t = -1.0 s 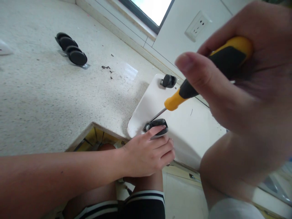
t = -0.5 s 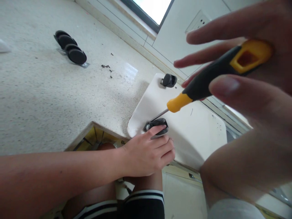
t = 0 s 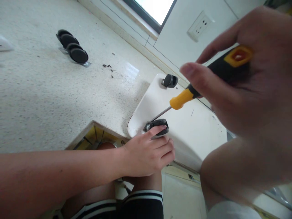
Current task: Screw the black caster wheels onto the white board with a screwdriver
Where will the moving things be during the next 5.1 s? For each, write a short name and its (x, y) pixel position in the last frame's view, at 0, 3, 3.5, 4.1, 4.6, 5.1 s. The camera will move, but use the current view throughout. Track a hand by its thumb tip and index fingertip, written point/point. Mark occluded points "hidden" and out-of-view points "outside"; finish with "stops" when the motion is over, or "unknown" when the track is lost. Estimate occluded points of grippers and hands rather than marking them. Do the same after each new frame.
yellow and black screwdriver: hidden (203, 94) (262, 182) outside outside outside
white board: (183, 126) (183, 126) (183, 126) (183, 126) (217, 168) (214, 181)
black caster wheel: (158, 127) (158, 127) (164, 131) (153, 119) (138, 120) (138, 120)
left hand: (168, 155)/(171, 150) (168, 155)/(171, 149) (168, 145)/(173, 136) (162, 130)/(157, 113) (152, 111)/(136, 98) (155, 116)/(149, 87)

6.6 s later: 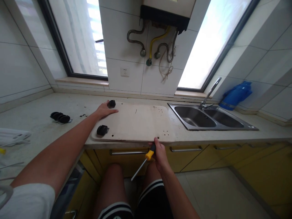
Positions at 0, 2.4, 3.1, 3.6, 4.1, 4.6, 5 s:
yellow and black screwdriver: (149, 155) (189, 167) (177, 100) (176, 100) (175, 100) (174, 101) (172, 100)
black caster wheel: (64, 119) (160, 108) (159, 109) stops
right hand: (154, 137)/(151, 143) (207, 160)/(196, 165) (179, 89)/(179, 94) (179, 89)/(178, 94) (178, 89)/(177, 94) (173, 92)/(173, 95) (170, 91)/(171, 94)

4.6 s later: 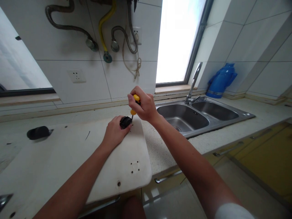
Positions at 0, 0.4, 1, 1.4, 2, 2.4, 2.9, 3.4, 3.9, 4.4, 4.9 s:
yellow and black screwdriver: (134, 109) (133, 108) (127, 104) (122, 104) (125, 104) (130, 105) (130, 105) (147, 106) (159, 109) stops
left hand: (130, 124)/(127, 122) (131, 124)/(127, 122) (129, 122)/(125, 115) outside outside outside (118, 116)/(118, 117) (133, 117)/(134, 117) (133, 116)/(135, 114) stops
right hand: (127, 95)/(132, 99) (125, 94)/(130, 97) (121, 91)/(128, 99) (118, 90)/(124, 99) (122, 90)/(127, 98) (121, 91)/(130, 96) (123, 89)/(131, 96) (154, 90)/(157, 101) (172, 98)/(166, 107) (172, 99)/(166, 107) (171, 101)/(166, 105)

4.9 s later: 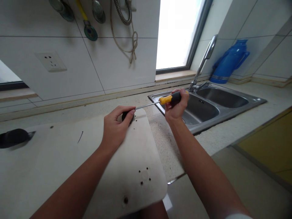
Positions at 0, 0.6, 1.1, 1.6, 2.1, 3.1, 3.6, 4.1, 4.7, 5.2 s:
small dark screw: (136, 109) (138, 103) (136, 106) (136, 107) (137, 108) (137, 108) (137, 108) (137, 114) (136, 116) (137, 117)
left hand: (133, 110)/(136, 109) (136, 121)/(137, 114) (138, 125)/(137, 111) (132, 123)/(134, 110) (135, 122)/(136, 108) stops
right hand: (183, 87)/(175, 94) (183, 89)/(178, 98) (183, 88)/(176, 97) (184, 88)/(176, 96) (182, 88)/(176, 96) (182, 89)/(176, 96) (182, 89)/(176, 95) (182, 86)/(175, 92) (180, 86)/(175, 93) (179, 82)/(176, 89)

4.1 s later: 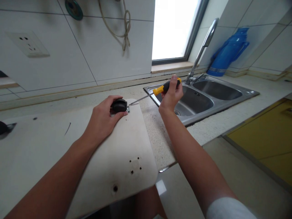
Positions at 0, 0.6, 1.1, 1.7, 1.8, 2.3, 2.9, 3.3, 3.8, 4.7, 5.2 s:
yellow and black screwdriver: (158, 91) (157, 90) (157, 88) (132, 80) (126, 78) (122, 78) (122, 78) (125, 77) (124, 78) (122, 78) (127, 77)
small dark screw: (130, 105) (129, 107) (129, 107) (129, 110) (128, 109) (126, 106) (127, 103) (128, 103) (128, 103) (125, 102) (125, 104)
right hand: (177, 75)/(170, 82) (175, 74)/(170, 82) (173, 68)/(170, 78) (120, 56)/(126, 53) (104, 55)/(118, 54) (106, 57)/(103, 56) (109, 64)/(104, 57) (112, 63)/(107, 58) (106, 67)/(103, 63) (104, 69)/(100, 64) (109, 56)/(118, 58)

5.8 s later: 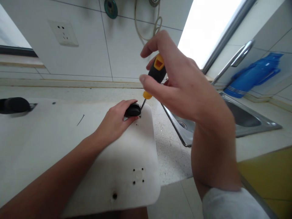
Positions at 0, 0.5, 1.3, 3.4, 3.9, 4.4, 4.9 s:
yellow and black screwdriver: (150, 89) (148, 89) (157, 80) hidden hidden hidden hidden
left hand: (137, 115)/(138, 101) (137, 115)/(138, 101) (138, 115)/(137, 106) outside outside unknown
right hand: (143, 73)/(142, 59) (139, 72)/(142, 61) (147, 53)/(145, 64) unknown

